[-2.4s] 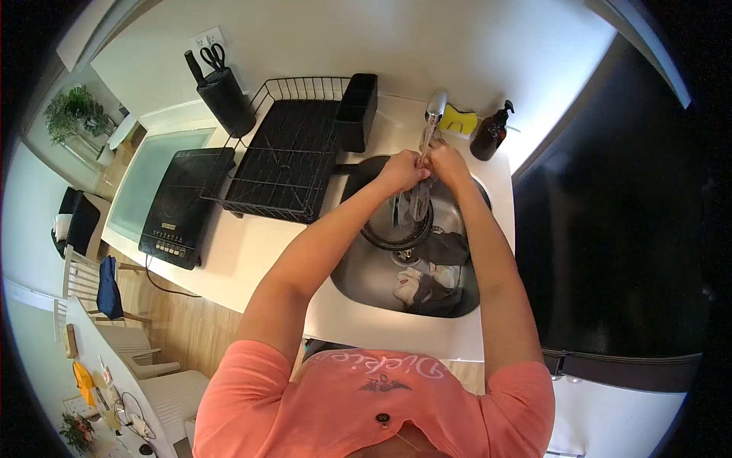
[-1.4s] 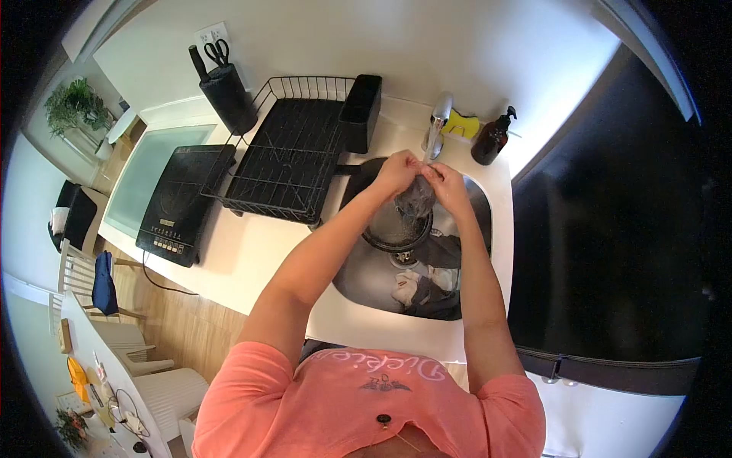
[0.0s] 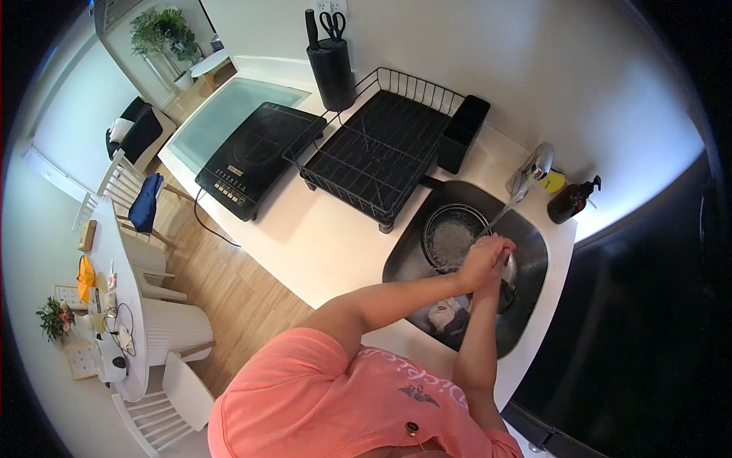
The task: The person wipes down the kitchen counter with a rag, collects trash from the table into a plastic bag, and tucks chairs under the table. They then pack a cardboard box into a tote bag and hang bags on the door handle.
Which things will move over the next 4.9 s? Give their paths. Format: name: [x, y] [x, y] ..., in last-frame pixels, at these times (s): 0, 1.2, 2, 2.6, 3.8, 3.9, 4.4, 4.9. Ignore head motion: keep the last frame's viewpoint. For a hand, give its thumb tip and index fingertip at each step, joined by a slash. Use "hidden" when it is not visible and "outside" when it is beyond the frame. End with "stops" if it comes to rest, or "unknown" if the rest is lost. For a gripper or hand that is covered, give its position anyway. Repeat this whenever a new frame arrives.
gray cleaning rag: [501, 259] [474, 240] [483, 234] [480, 232] hidden hidden hidden hidden
left hand: [506, 252]/[509, 247] [483, 192]/[479, 197] [477, 219]/[485, 223] [475, 214]/[485, 216] [515, 328]/[511, 321] [504, 334]/[500, 323] [477, 314]/[484, 309] [455, 314]/[459, 306]
right hand: [489, 248]/[479, 241] [504, 209]/[504, 204] [505, 215]/[493, 219] [506, 203]/[500, 203] [495, 259]/[485, 266] [479, 263]/[473, 271] [446, 267]/[445, 268] [417, 271]/[419, 271]

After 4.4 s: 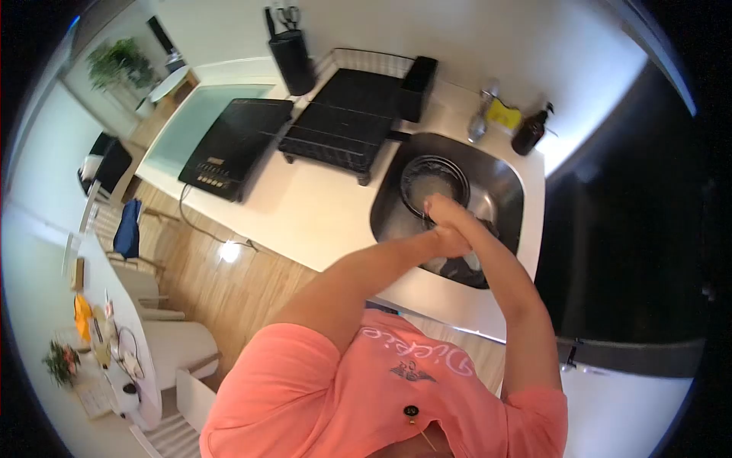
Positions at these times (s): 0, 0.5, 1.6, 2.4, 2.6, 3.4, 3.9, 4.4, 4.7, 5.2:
gray cleaning rag: hidden hidden [141, 207] [207, 113] [227, 89] [258, 81] [232, 83] [226, 82] [158, 127] [268, 87]
left hand: [467, 246]/[473, 240] [447, 253]/[449, 245] [136, 202]/[138, 196] [142, 152]/[140, 145] [116, 144]/[125, 140] [140, 158]/[142, 158] [151, 126]/[155, 125] [127, 132]/[132, 130] [138, 124]/[146, 126] [122, 152]/[124, 152]
right hand: [427, 205]/[427, 208] [401, 215]/[403, 217] [126, 185]/[130, 181] [200, 119]/[208, 109] [218, 96]/[227, 87] [252, 78]/[264, 76] [223, 89]/[231, 83] [220, 81]/[229, 75] [151, 137]/[154, 128] [266, 78]/[276, 78]

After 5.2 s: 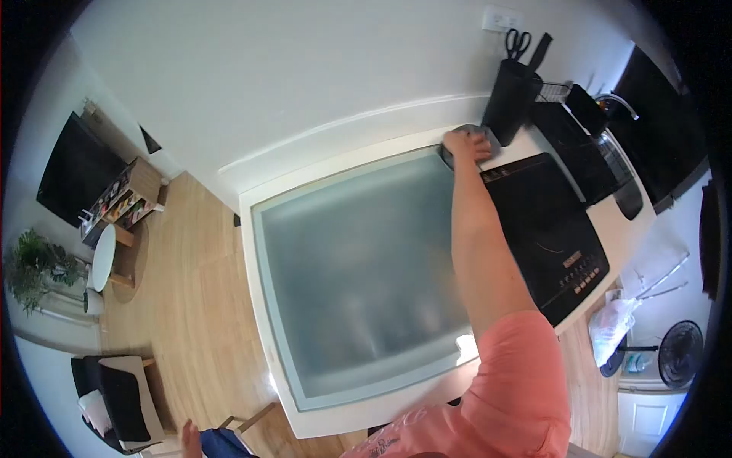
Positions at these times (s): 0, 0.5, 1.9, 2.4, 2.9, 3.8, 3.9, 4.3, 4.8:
gray cleaning rag: [471, 144] [266, 282] [564, 283] [491, 295] [528, 401] [513, 384] [530, 374] [588, 355] [514, 181]
black portable induction cooktop: [547, 235] [547, 235] [475, 241] [389, 246] stops
black power cord: [534, 333] [534, 333] [534, 333] [534, 333] [534, 333] [468, 393] [470, 383] [436, 355] [340, 156]
left hand: [189, 423]/[185, 415] [154, 417]/[153, 397] [433, 302]/[417, 293] [334, 302]/[334, 296] [443, 396]/[447, 380] [473, 419]/[480, 413] [456, 420]/[461, 416] [332, 397]/[339, 387] [289, 318]/[285, 311]
right hand: [458, 131]/[474, 128] [266, 309]/[261, 295] [558, 272]/[555, 247] [477, 281]/[486, 250] [511, 410]/[509, 384] [502, 393]/[493, 381] [519, 380]/[511, 369] [578, 355]/[577, 346] [497, 147]/[493, 131]

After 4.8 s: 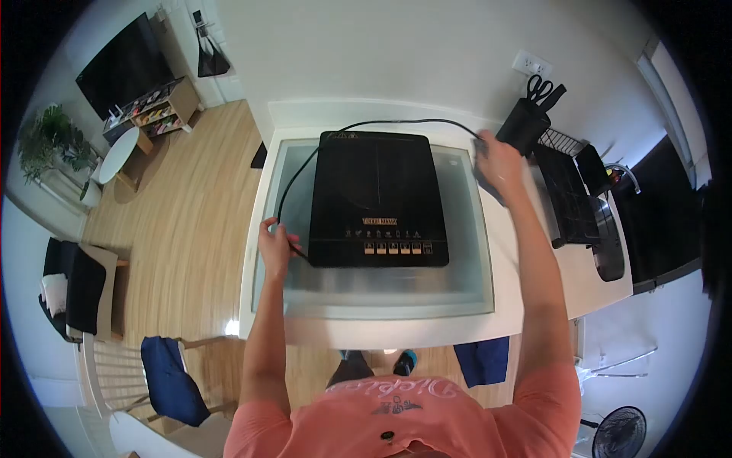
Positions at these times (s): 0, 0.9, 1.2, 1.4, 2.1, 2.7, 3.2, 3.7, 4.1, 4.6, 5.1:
gray cleaning rag: [488, 179] [516, 303] [402, 343] [440, 340] [552, 259] [542, 147] [567, 160] [551, 176] [530, 227] [513, 276] [584, 284]
black power cord: [366, 123] [474, 197] [441, 215] [481, 230] stops
black knife holder with knife and scissors: [523, 126] [523, 126] [523, 126] [523, 126] [523, 126] [519, 129] [538, 158] [547, 152] [538, 160] [532, 160] [538, 164]
left hand: [280, 224]/[279, 220] [302, 199]/[299, 186] [410, 248]/[413, 234] [431, 254]/[434, 239] [536, 99]/[524, 92] [522, 108]/[520, 107] [548, 139]/[527, 123] [558, 153]/[539, 129] [535, 136]/[536, 132] [521, 123]/[526, 124] [553, 179]/[546, 164]
right hand: [482, 149]/[482, 137] [513, 295]/[518, 278] [402, 339]/[405, 317] [438, 332]/[443, 309] [554, 267]/[557, 259] [549, 140]/[549, 134] [581, 165]/[569, 152] [537, 177]/[549, 173] [521, 229]/[525, 216] [508, 298]/[509, 280] [573, 291]/[580, 279]

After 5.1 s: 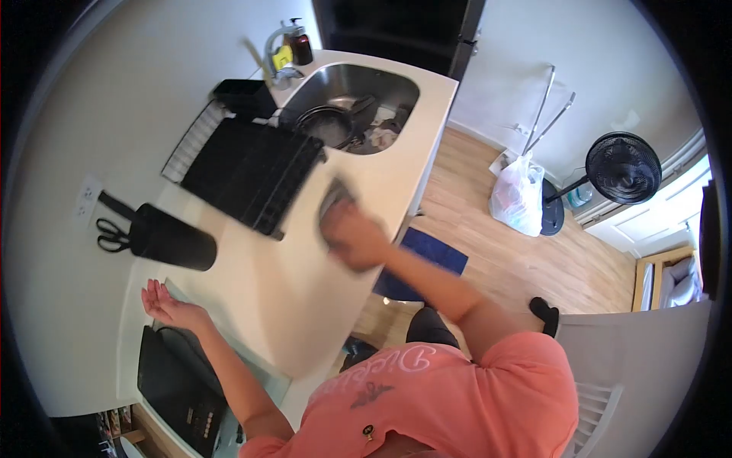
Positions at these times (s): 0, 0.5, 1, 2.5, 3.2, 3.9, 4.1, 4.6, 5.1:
gray cleaning rag: [343, 223] [403, 153] [437, 81] [405, 70] [401, 66] [397, 65] [398, 66] [397, 67] [406, 72]
round black pot: [325, 127] [325, 127] [325, 125] [325, 133] [327, 117] [356, 99] [362, 104] [371, 140] [343, 209]
left hand: [156, 292]/[145, 287] [348, 217]/[345, 208] [348, 129]/[343, 130] [333, 149]/[332, 151] [328, 126]/[325, 132] [360, 119]/[360, 119] [368, 129]/[367, 129] [383, 173]/[377, 173] [367, 252]/[351, 250]
right hand: [338, 252]/[330, 230] [409, 176]/[399, 156] [427, 82]/[428, 71] [400, 76]/[393, 64] [397, 72]/[389, 61] [394, 71]/[387, 61] [393, 70]/[386, 62] [393, 71]/[386, 62] [401, 82]/[393, 67]

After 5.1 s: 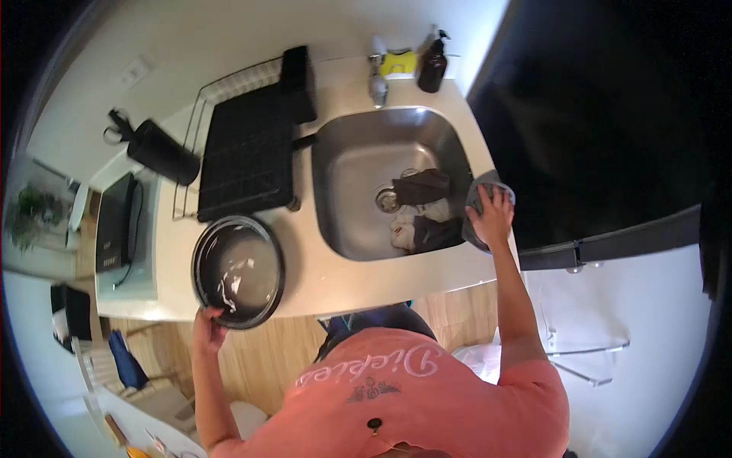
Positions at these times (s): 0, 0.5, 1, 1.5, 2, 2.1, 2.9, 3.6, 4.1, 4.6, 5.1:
gray cleaning rag: [487, 206] [459, 113] [460, 153] [465, 87] [438, 88] [406, 92] [451, 100] [474, 221] [388, 200] [386, 229] [386, 229]
brown soap pump bottle: [432, 66] [432, 66] [435, 68] [426, 97] [382, 139] [377, 139] [428, 75] [433, 63] stops
left hand: [220, 311]/[221, 295] [183, 303]/[161, 296] [453, 49]/[430, 38] [431, 73]/[428, 74] [376, 105]/[369, 110] [370, 107]/[363, 111] [434, 52]/[425, 52] [447, 81]/[433, 66] [388, 201]/[384, 196] [383, 143]/[383, 147] [376, 162]/[379, 165]
right hand: [470, 209]/[482, 186] [443, 118]/[451, 97] [458, 138]/[458, 128] [460, 89]/[461, 84] [418, 85]/[429, 77] [394, 92]/[398, 83] [435, 103]/[438, 92] [462, 227]/[462, 222] [387, 125]/[388, 107] [381, 102]/[377, 99] [378, 109]/[374, 103]

